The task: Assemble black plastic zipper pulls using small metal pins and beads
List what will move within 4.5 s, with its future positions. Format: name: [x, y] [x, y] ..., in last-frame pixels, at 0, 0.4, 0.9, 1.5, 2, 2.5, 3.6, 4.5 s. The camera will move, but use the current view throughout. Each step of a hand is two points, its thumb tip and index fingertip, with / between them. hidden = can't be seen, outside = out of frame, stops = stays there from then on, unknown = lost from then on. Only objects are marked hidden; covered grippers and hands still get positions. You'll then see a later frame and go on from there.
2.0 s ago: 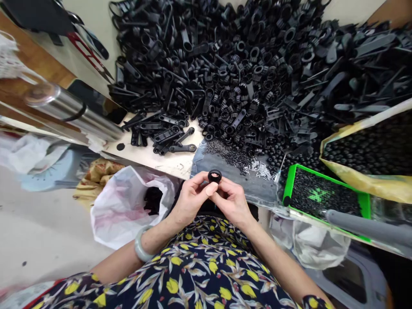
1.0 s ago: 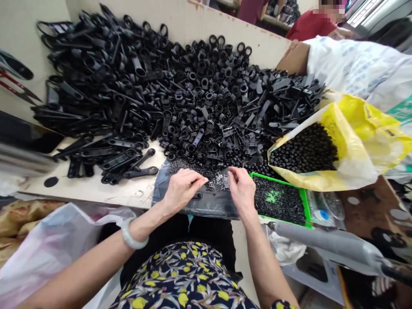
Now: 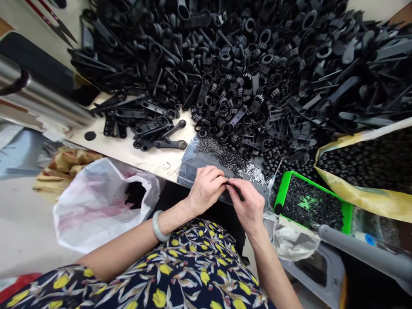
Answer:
left hand: [226, 182]/[227, 183] [223, 184]/[227, 182] [223, 185]/[226, 182] [224, 184]/[226, 183] [228, 184]/[229, 183] [224, 184]/[231, 181] [232, 185]/[236, 176] [235, 186]/[235, 186]
right hand: [231, 187]/[227, 181] [230, 187]/[228, 175] [239, 173]/[235, 170] [231, 180]/[227, 175] [241, 186]/[237, 180] [233, 187]/[229, 181] [253, 181]/[249, 180] [253, 182]/[250, 183]

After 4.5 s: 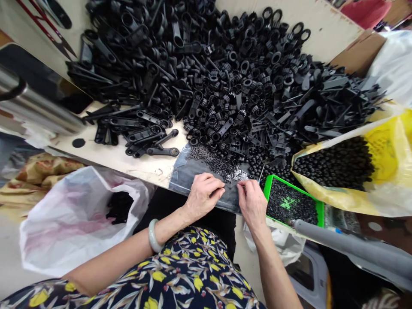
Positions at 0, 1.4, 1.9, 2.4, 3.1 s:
gray electric screwdriver: [351, 249] [351, 249] [363, 251] [280, 203] [278, 198]
right hand: [240, 185]/[238, 187] [231, 201]/[241, 175] [306, 213]/[320, 205] [254, 181]/[258, 181] [251, 183]/[256, 183]

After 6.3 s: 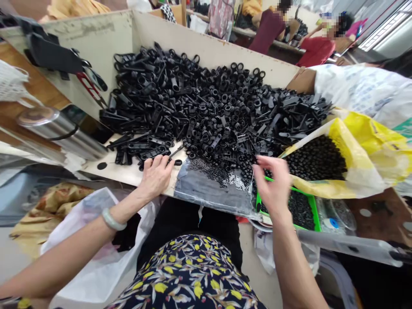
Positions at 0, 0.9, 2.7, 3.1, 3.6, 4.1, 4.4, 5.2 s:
black plastic zipper pull: [176, 163] [189, 177] [188, 186] [195, 190] [205, 186] [197, 181] [198, 184] [201, 185]
left hand: [169, 169]/[175, 163] [198, 182]/[200, 178] [203, 190]/[206, 192] [204, 198]/[205, 201] [206, 197]/[211, 193] [201, 186]/[204, 184] [202, 190]/[203, 190] [197, 192]/[202, 183]

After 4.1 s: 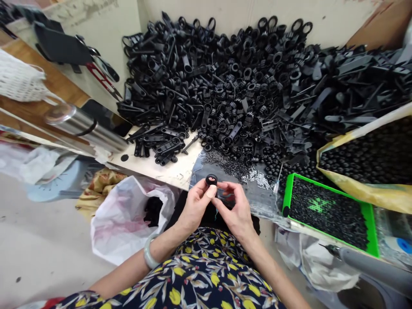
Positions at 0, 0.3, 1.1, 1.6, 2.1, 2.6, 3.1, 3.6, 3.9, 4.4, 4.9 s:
black plastic zipper pull: [211, 182] [213, 186] [213, 189] [239, 192] [237, 192] [239, 190] [236, 189] [237, 189] [237, 191] [234, 193] [235, 189]
left hand: [216, 186]/[220, 182] [217, 189]/[219, 189] [212, 193]/[217, 181] [241, 186]/[241, 189] [239, 194]/[240, 191] [237, 193]/[240, 192] [238, 192]/[238, 191] [238, 194]/[239, 182] [239, 194]/[241, 191] [236, 191]/[237, 190] [235, 191]/[236, 190]
right hand: [214, 199]/[222, 185] [211, 197]/[212, 196] [226, 194]/[222, 190] [256, 191]/[253, 182] [269, 178]/[269, 178] [242, 194]/[238, 186] [238, 191]/[237, 191] [241, 195]/[242, 184] [251, 198]/[248, 193] [260, 201]/[259, 192] [242, 193]/[237, 186]

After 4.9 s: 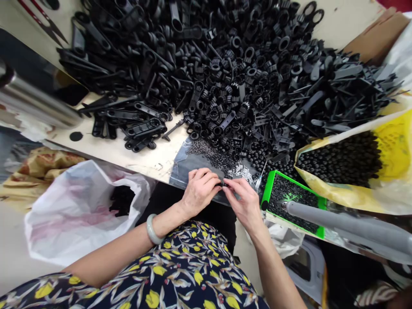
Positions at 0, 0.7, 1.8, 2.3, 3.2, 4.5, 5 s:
gray electric screwdriver: [351, 227] [351, 227] [351, 227] [351, 227] [361, 271] hidden [311, 235]
right hand: [228, 189]/[223, 181] [220, 185]/[218, 186] [235, 176]/[231, 175] [234, 183]/[231, 181] [311, 250]/[314, 247] unknown

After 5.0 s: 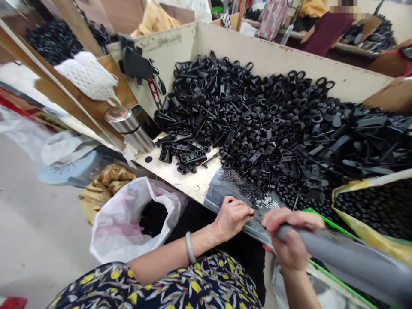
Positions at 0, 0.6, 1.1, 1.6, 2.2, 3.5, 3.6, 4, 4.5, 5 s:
black plastic zipper pull: [210, 159] [210, 159] [217, 156] [214, 158] [219, 187] [233, 197] [234, 196] [235, 198] [236, 200] [226, 204]
gray electric screwdriver: [344, 256] outside stops
left hand: [253, 217]/[254, 217] [168, 206]/[170, 198] [221, 168]/[223, 163] [217, 161]/[213, 164] [218, 191]/[216, 194] [241, 202]/[239, 198] [243, 205]/[239, 199] [247, 204]/[245, 202] [244, 204]/[243, 206] [233, 204]/[234, 200]
right hand: [288, 229]/[293, 227] outside/[320, 296] [285, 199]/[281, 198] [281, 182]/[279, 185] [255, 212]/[255, 219] [241, 216]/[242, 209] [241, 216]/[242, 209] [242, 216]/[241, 210] [240, 224]/[239, 215] [236, 218]/[234, 210]

